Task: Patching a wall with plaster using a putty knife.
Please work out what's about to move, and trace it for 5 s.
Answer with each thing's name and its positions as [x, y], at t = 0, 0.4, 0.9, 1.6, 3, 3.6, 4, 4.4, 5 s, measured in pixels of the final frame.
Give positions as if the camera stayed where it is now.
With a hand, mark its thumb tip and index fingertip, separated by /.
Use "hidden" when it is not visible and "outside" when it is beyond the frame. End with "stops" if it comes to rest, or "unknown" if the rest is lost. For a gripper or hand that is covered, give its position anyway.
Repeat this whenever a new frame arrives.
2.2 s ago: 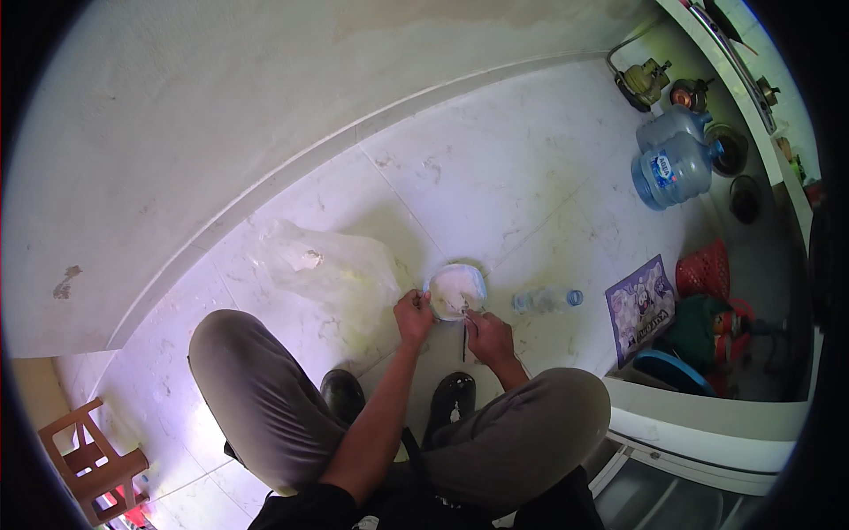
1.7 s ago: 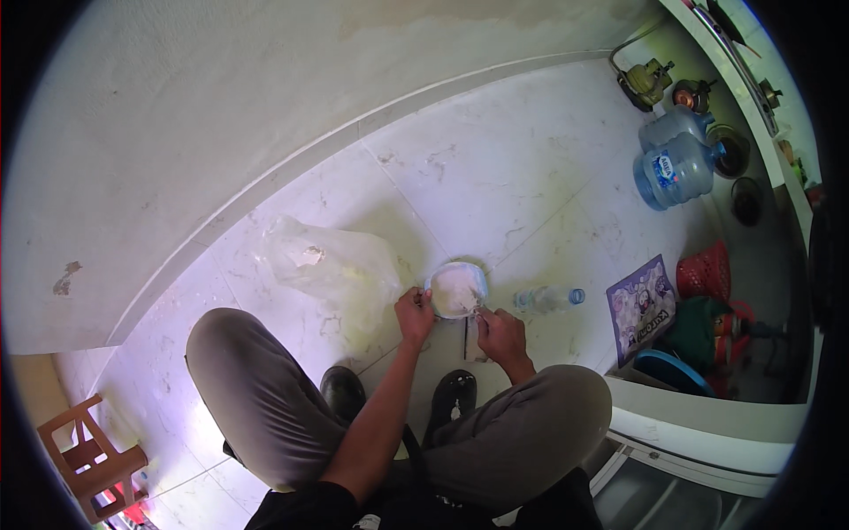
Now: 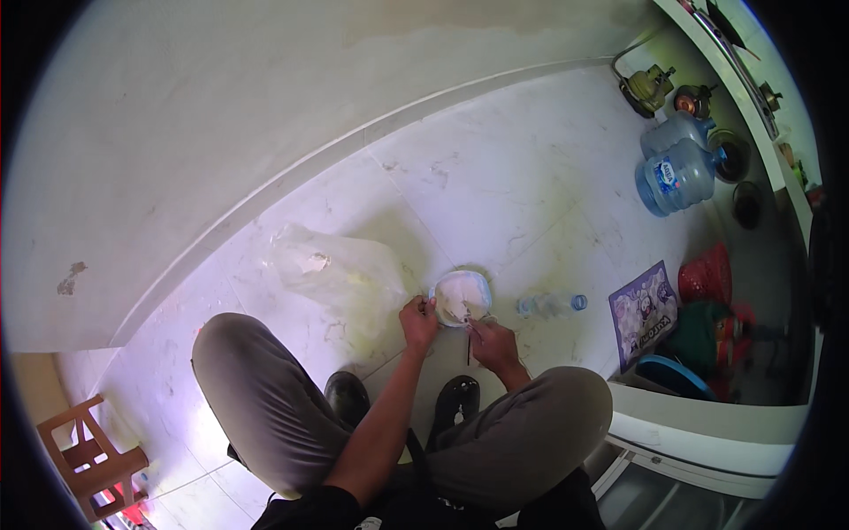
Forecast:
small metal putty knife: [468, 317] [473, 317] [470, 304] [488, 297] [459, 309] [480, 300] [475, 312] [489, 300] [460, 314]
right hand: [468, 321]/[468, 312] [472, 322]/[472, 314] [470, 315]/[472, 306] [485, 299]/[489, 298] [466, 325]/[464, 311] [480, 313]/[484, 304] [481, 304]/[475, 311] [488, 304]/[490, 297] [462, 330]/[462, 313]

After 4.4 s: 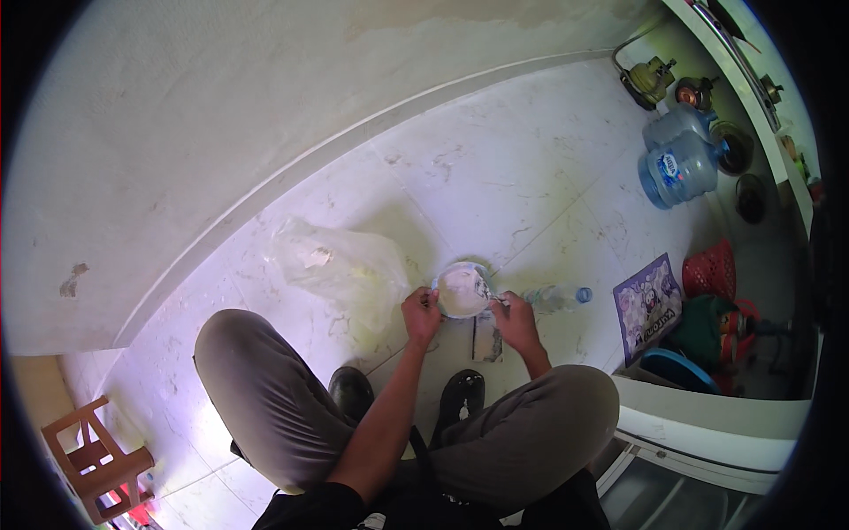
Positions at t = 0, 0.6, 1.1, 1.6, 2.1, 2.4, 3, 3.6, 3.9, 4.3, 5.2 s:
small metal putty knife: [490, 295] [460, 310] [471, 299] [473, 304] [472, 294] [475, 291] [468, 308] [476, 303] [463, 301] [459, 297] [469, 298]
translucent plastic bag of plaster powder: [342, 270] [342, 270] [342, 270] [342, 270] [342, 270] [342, 270] [342, 270] [342, 270] [334, 253] [261, 302] [213, 439]
left hand: [432, 287]/[432, 293] [429, 288]/[428, 295] [428, 287]/[428, 294] [430, 285]/[430, 292] [429, 287]/[428, 292] [434, 288]/[433, 294] [428, 288]/[426, 295] [381, 202]/[368, 188] [295, 242]/[271, 216] [226, 301]/[224, 291] [396, 256]/[380, 227]
right hand: [489, 300]/[490, 293] [463, 326]/[462, 309] [478, 316]/[473, 301] [472, 316]/[476, 305] [471, 305]/[483, 300] [475, 289]/[483, 287] [473, 324]/[469, 307] [471, 318]/[468, 301] [467, 317]/[461, 299] [464, 312]/[459, 298] [472, 300]/[477, 293]

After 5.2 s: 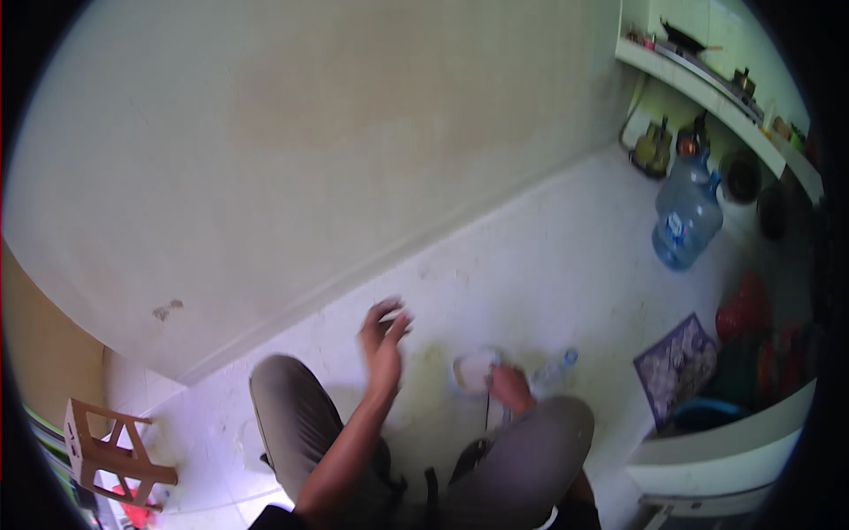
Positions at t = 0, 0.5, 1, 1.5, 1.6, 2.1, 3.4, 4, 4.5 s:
small metal putty knife: [487, 378] [487, 376] [499, 398] [507, 377] [508, 377] [499, 381] [504, 378] [493, 379] [500, 376]
rectangular plastering trowel: [496, 413] [496, 413] [496, 413] [496, 413] [496, 413] [501, 414] [469, 362] [437, 376] [440, 373]
left hand: [400, 319]/[393, 302] [452, 365]/[449, 366] [476, 409]/[483, 412] [507, 429]/[471, 419] [507, 429]/[471, 417] [479, 412]/[479, 407] [462, 377]/[463, 359] [424, 380]/[435, 370] [429, 374]/[441, 367]
right hand: [490, 378]/[495, 373] [485, 386]/[490, 378] [503, 391]/[499, 397] [512, 374]/[512, 379] [513, 373]/[512, 378] [503, 378]/[514, 374] [490, 370]/[477, 370] [496, 382]/[507, 381] [506, 375]/[516, 378]

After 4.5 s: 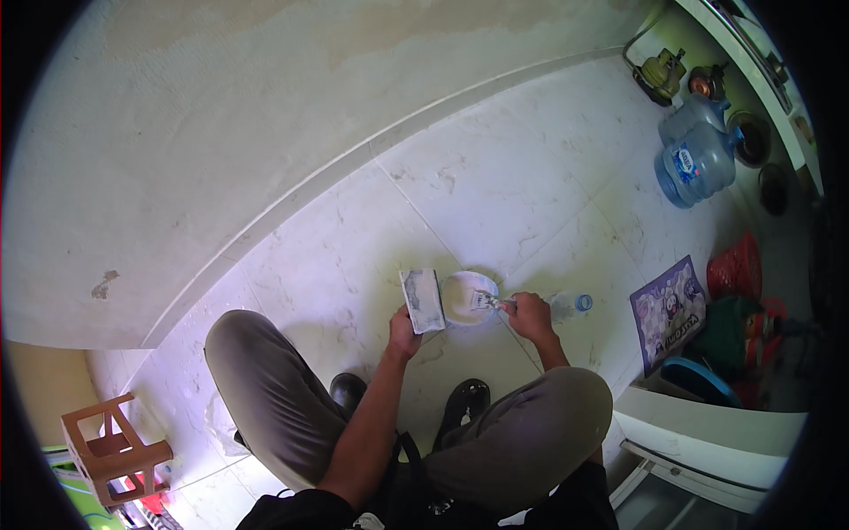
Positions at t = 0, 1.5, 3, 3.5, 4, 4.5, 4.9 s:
small metal putty knife: [494, 303] [501, 333] hidden [473, 314] [473, 314] hidden hidden
rectangular plastering trowel: [423, 301] [461, 298] [481, 25] outside hidden hidden outside
left hand: [409, 300]/[423, 291] [445, 298]/[461, 292] [429, 38]/[440, 15] [66, 121]/[53, 104] [165, 319]/[151, 309] [165, 282]/[147, 266] [182, 314]/[161, 290]
right hand: [499, 302]/[510, 306] [496, 338]/[506, 326] [470, 36]/[471, 8] unknown

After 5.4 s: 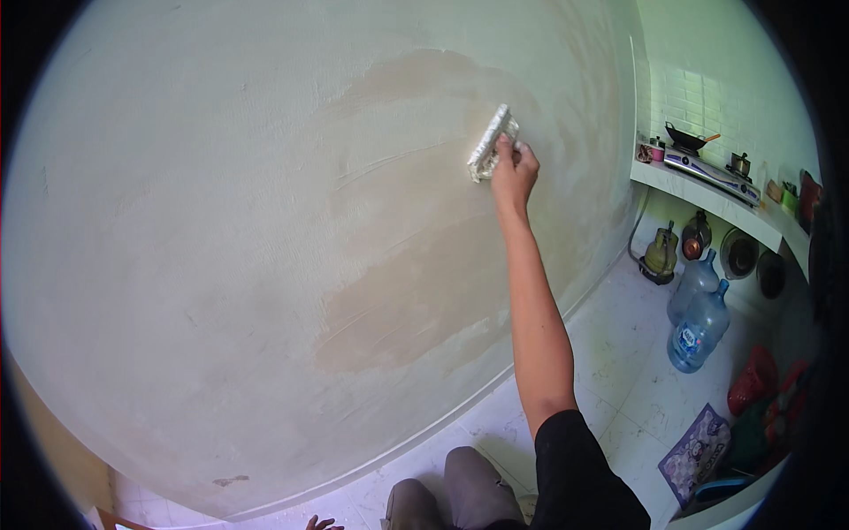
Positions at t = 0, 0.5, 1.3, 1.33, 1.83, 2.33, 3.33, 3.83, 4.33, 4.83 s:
rectangular plastering trowel: [492, 143] [412, 168] [514, 177] [513, 181] [570, 158] [551, 140] [567, 166] [545, 143] [463, 148] [352, 203]
right hand: [500, 134]/[497, 146] [440, 161]/[426, 159] [539, 169]/[542, 164] [536, 174]/[538, 167] [576, 153]/[571, 152] [556, 133]/[557, 135] [575, 161]/[572, 159] [550, 136]/[551, 134] [472, 142]/[480, 135] [377, 194]/[381, 176]

